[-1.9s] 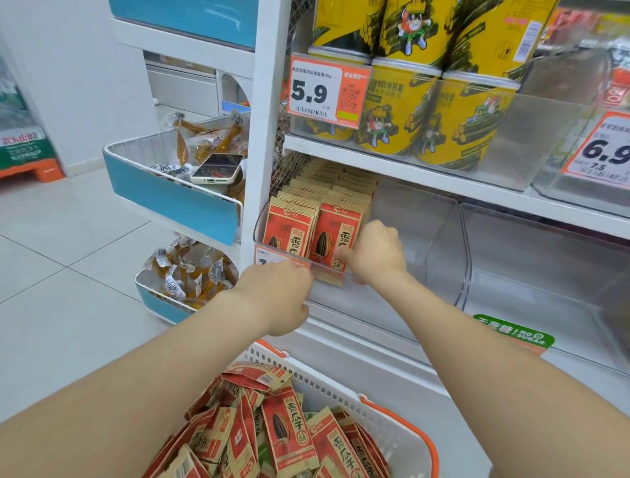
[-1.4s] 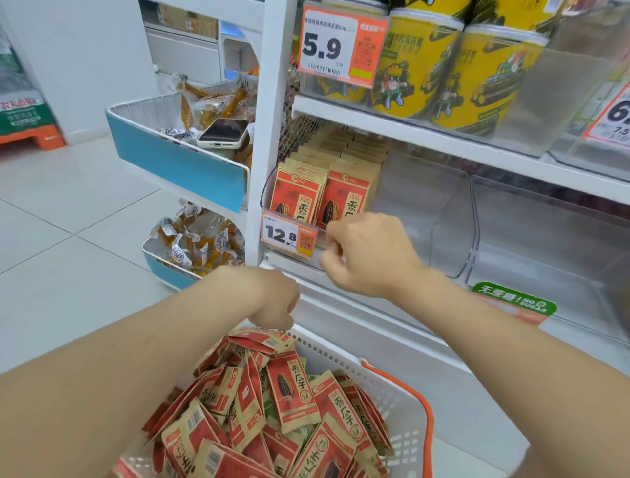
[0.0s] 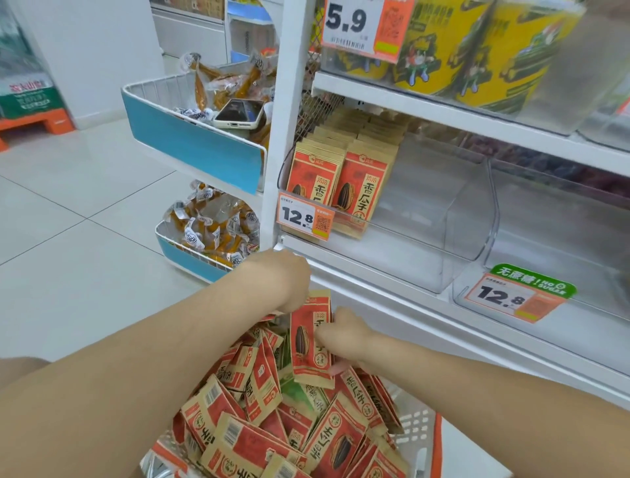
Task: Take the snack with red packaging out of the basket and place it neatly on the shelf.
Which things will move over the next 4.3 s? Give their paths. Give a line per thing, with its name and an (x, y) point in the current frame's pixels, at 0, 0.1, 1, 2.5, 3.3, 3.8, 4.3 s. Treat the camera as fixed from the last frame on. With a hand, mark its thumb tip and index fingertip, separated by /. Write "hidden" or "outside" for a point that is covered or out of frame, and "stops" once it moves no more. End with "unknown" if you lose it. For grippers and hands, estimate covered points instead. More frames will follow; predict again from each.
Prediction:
red sunflower seed packet: (312, 340) (317, 317) (377, 156) (359, 184) (359, 184) (359, 184) hidden
red sunflower seed packet: (273, 322) (273, 322) (273, 322) (273, 322) (302, 275) (341, 226) (366, 209)
left hand: (285, 284)/(285, 281) (295, 266)/(291, 267) (336, 180)/(329, 177) (267, 275)/(265, 282) (304, 243)/(302, 250) (339, 163)/(325, 212) (351, 162)/(347, 145)
right hand: (316, 335)/(307, 335) (323, 316)/(315, 314) (383, 168)/(391, 153) (324, 343)/(306, 336) (332, 234)/(316, 234) (389, 194)/(360, 174) (382, 195)/(371, 200)

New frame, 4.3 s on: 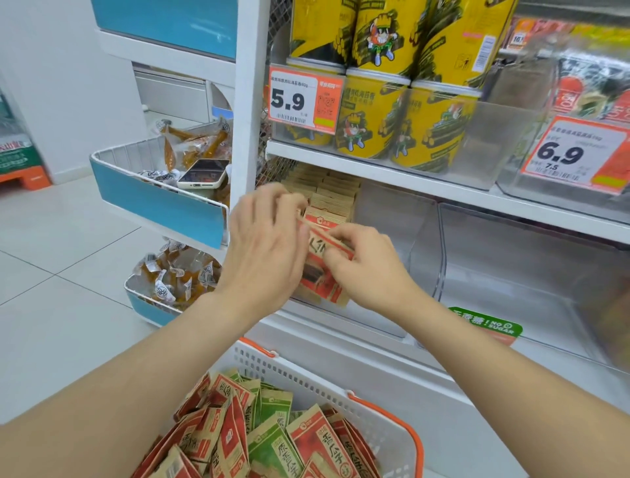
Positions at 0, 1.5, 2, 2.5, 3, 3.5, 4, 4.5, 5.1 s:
red sunflower seed packet: (320, 441) (320, 441) (320, 441) (320, 441) (320, 441) (326, 403) (346, 306) (362, 287) (361, 239)
left hand: (299, 222)/(295, 205) (286, 245)/(290, 200) (292, 256)/(303, 205) (295, 331)/(285, 330) (313, 434)/(310, 433) (326, 358)/(312, 373) (364, 229)/(339, 279) (374, 220)/(347, 254) (357, 202)/(348, 256)
right hand: (331, 250)/(320, 255) (317, 250)/(323, 259) (333, 249)/(338, 253) (337, 391)/(346, 398) outside (357, 361)/(343, 361) (369, 250)/(368, 272) (374, 261)/(375, 251) (389, 242)/(380, 243)

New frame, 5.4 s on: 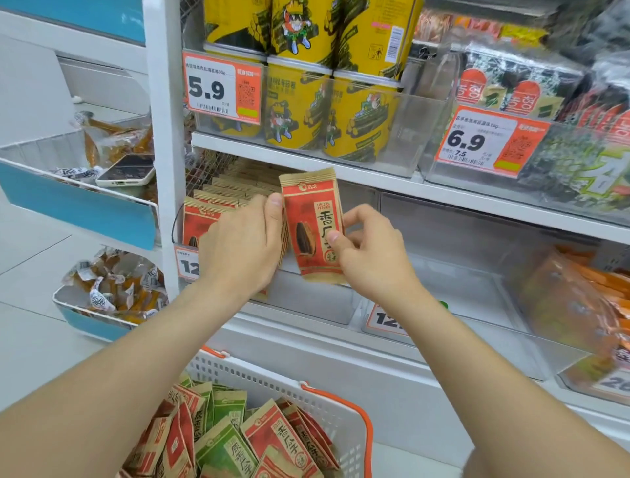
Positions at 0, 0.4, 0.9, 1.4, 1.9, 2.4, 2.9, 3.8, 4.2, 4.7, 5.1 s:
red sunflower seed packet: (315, 227) (314, 213) (327, 215) (317, 204) (314, 199) (311, 206) stops
red sunflower seed packet: (276, 465) (276, 465) (276, 465) (276, 465) (276, 465) (276, 465) (276, 465) (272, 321) (260, 262) (321, 220) (322, 213)
left hand: (272, 193)/(265, 230) (281, 245)/(266, 199) (273, 251)/(263, 213) (273, 251)/(266, 214) (276, 235)/(265, 205) (244, 325)/(235, 316) (245, 403)/(242, 397) (238, 261)/(208, 242) (235, 228)/(249, 255) (266, 264)/(258, 221) (283, 253)/(271, 204)
right hand: (331, 231)/(338, 233) (333, 232)/(347, 219) (321, 231)/(353, 208) (322, 216)/(335, 209) (312, 216)/(318, 209) (285, 360)/(293, 369) outside/(241, 447) (267, 304)/(274, 311) (277, 267)/(266, 276) (332, 237)/(340, 235) (323, 233)/(345, 215)

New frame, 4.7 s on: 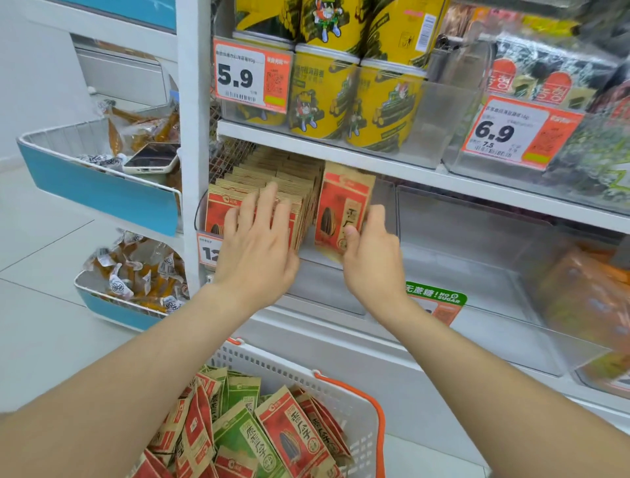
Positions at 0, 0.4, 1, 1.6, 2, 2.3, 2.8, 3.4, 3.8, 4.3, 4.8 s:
red sunflower seed packet: (343, 210) (340, 205) (333, 197) stops
red sunflower seed packet: (292, 434) (292, 434) (292, 434) (292, 434) (292, 434) (292, 434) (283, 431) (299, 288) (308, 264) (320, 225) (308, 217)
left hand: (288, 252)/(281, 209) (304, 242)/(292, 194) (301, 241)/(293, 196) (265, 248)/(265, 226) (264, 326)/(259, 323) (274, 353)/(270, 350) (264, 348)/(269, 345) (284, 206)/(274, 226) (270, 190)/(269, 216) (272, 181)/(266, 199) (283, 195)/(299, 199)
right hand: (354, 227)/(362, 225) (340, 224)/(363, 207) (340, 207)/(368, 198) (311, 226)/(313, 230) (306, 399)/(318, 402) (299, 433)/(306, 438) (293, 420)/(298, 418) (311, 254)/(299, 249) (320, 235)/(331, 257) (340, 226)/(343, 223) (330, 241)/(329, 228)

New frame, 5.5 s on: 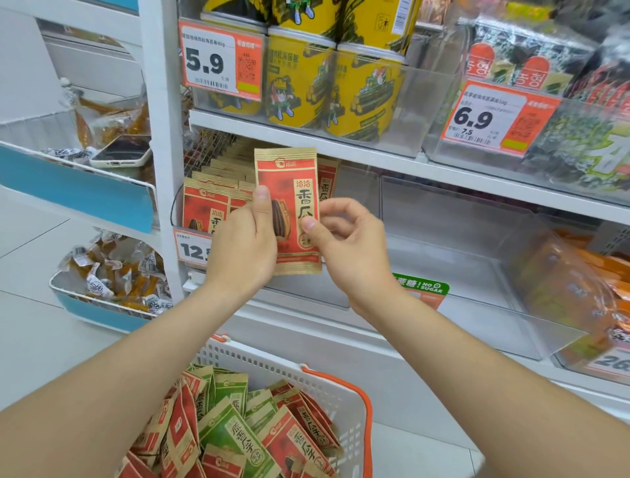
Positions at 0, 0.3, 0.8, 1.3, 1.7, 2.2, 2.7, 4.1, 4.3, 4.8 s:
red sunflower seed packet: (289, 211) (312, 205) (321, 193) (314, 192) (312, 194) (312, 194) (312, 194) hidden hidden hidden
red sunflower seed packet: (306, 415) (306, 415) (306, 415) (306, 415) (306, 415) (306, 415) (290, 402) (310, 193) (310, 210) (310, 204)
left hand: (263, 186)/(278, 230) (274, 231)/(268, 197) (286, 242)/(273, 192) (288, 239)/(274, 189) (268, 243)/(265, 189) (256, 337)/(268, 330) (257, 348)/(264, 349) (262, 178)/(274, 215) (277, 230)/(266, 189) (281, 243)/(264, 190)
right hand: (305, 221)/(320, 212) (328, 235)/(333, 208) (322, 213)/(341, 194) (307, 212)/(302, 209) (308, 203)/(307, 199) (309, 379)/(314, 385) (316, 431)/(316, 432) (323, 195)/(326, 185) (319, 203)/(320, 206) (326, 207)/(334, 200)

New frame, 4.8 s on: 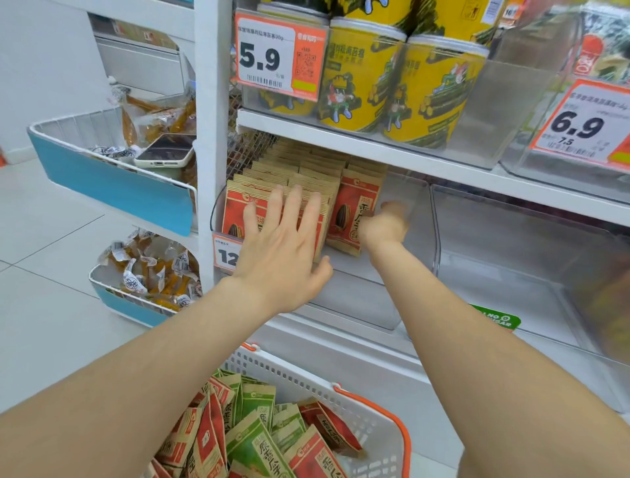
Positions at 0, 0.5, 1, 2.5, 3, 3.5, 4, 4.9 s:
red sunflower seed packet: (330, 426) (330, 426) (330, 426) (311, 421) (300, 383) (322, 269) (358, 227) (353, 216)
left hand: (326, 257)/(309, 197) (325, 257)/(309, 196) (314, 269)/(311, 196) (275, 396)/(271, 383) (300, 312)/(272, 307) (298, 214)/(305, 269) (322, 259)/(318, 254) (310, 267)/(308, 254)
right hand: (371, 217)/(379, 209) (353, 237)/(344, 222) (356, 242)/(347, 232) (320, 464)/(321, 452) (315, 340)/(319, 331) (340, 245)/(337, 242) (376, 233)/(384, 222) (356, 234)/(368, 223)

